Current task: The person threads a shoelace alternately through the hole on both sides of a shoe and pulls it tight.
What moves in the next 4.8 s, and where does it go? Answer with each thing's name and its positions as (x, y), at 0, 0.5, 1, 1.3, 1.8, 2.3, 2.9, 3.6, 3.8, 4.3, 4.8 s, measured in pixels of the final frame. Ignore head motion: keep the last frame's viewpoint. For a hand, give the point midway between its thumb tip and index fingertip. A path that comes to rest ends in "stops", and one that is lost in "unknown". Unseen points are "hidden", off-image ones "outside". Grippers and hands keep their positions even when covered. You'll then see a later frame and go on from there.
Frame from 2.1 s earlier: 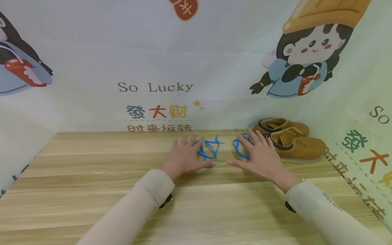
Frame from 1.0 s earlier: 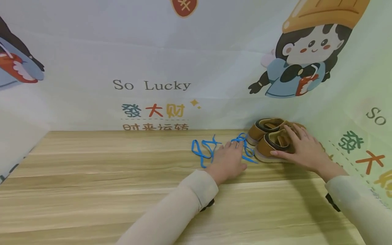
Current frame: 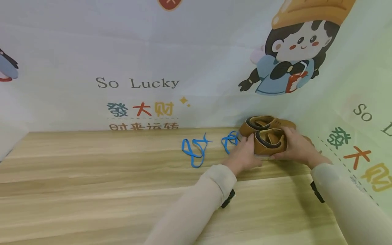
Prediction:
brown leather shoe: (282, 144) (280, 144) (281, 145) (286, 146) (271, 144) (227, 157) (186, 178) (185, 186) (184, 186) (184, 185) (186, 181)
left hand: (249, 145) (251, 144) (253, 146) (256, 148) (239, 151) (197, 164) (159, 183) (155, 189) (154, 190) (161, 185) (191, 174)
right hand: (264, 141) (261, 143) (263, 145) (267, 145) (254, 144) (215, 157) (178, 176) (171, 185) (171, 186) (169, 184) (193, 158)

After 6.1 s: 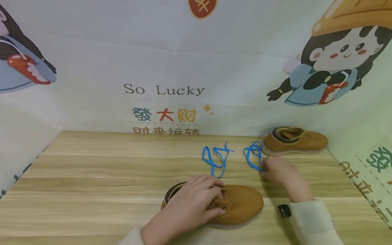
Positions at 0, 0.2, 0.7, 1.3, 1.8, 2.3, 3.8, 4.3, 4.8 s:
blue shoelace: (254, 157) (254, 156) (253, 156) (249, 164) (247, 172) (248, 179) (250, 208) (240, 212) (233, 224)
right hand: (253, 170) (252, 170) (247, 167) (243, 165) (242, 168) (244, 181) (252, 208) (222, 201) (216, 207)

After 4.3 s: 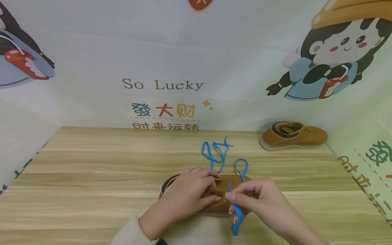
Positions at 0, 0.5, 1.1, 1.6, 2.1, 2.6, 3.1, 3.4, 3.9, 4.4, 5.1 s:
blue shoelace: (238, 204) (230, 217) (228, 217) (226, 218) (225, 217) (223, 216) (219, 215) (217, 212) (218, 210) (218, 208) (220, 202)
left hand: (210, 190) (211, 191) (209, 191) (208, 186) (211, 190) (214, 189) (214, 185) (214, 179) (215, 177) (215, 180) (213, 168)
right hand: (221, 195) (215, 201) (214, 203) (213, 202) (212, 200) (211, 199) (213, 202) (217, 192) (214, 189) stops

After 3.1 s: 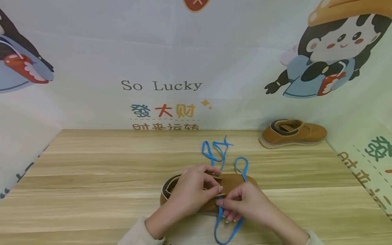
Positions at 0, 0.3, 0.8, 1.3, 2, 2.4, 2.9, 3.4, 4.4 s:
blue shoelace: (220, 214) (218, 211) (219, 209) (219, 207) (221, 201) (219, 189) (216, 183) (214, 181) (232, 199)
left hand: (215, 184) (215, 179) (216, 176) (215, 179) (213, 168) (204, 156) (187, 144) (183, 140) (223, 183)
right hand: (214, 201) (218, 191) (214, 188) (215, 190) (215, 189) (215, 189) (215, 189) (215, 189) (215, 172)

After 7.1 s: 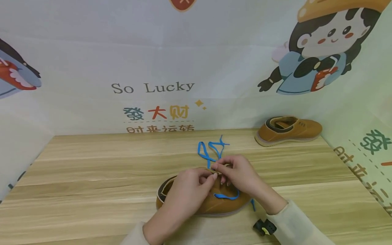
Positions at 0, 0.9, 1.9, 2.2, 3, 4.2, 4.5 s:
blue shoelace: (224, 196) (222, 194) (221, 194) (220, 192) (215, 182) (217, 170) (217, 169)
left hand: (210, 173) (198, 168) (196, 169) (197, 169) (196, 169) stops
right hand: (208, 165) (209, 157) (211, 153) (211, 141) (220, 121) (228, 96) (233, 90)

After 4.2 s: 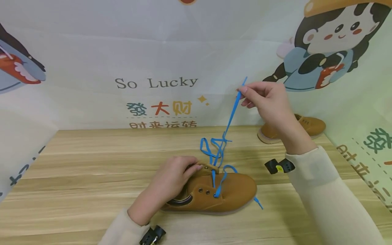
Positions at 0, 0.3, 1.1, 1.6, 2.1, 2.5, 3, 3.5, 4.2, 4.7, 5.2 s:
blue shoelace: (219, 167) (220, 166) (218, 173) (221, 177) (216, 179) (215, 179) (211, 177) (211, 178) (211, 180) (210, 183) (218, 183)
left hand: (195, 167) (196, 166) (192, 159) (199, 169) (199, 176) (198, 175) (198, 178) (196, 183) (201, 183) (199, 176) (195, 168)
right hand: (231, 93) (237, 86) (232, 129) (222, 164) (207, 178) (204, 178) (201, 181) (202, 189) (201, 194) (206, 182) (224, 167)

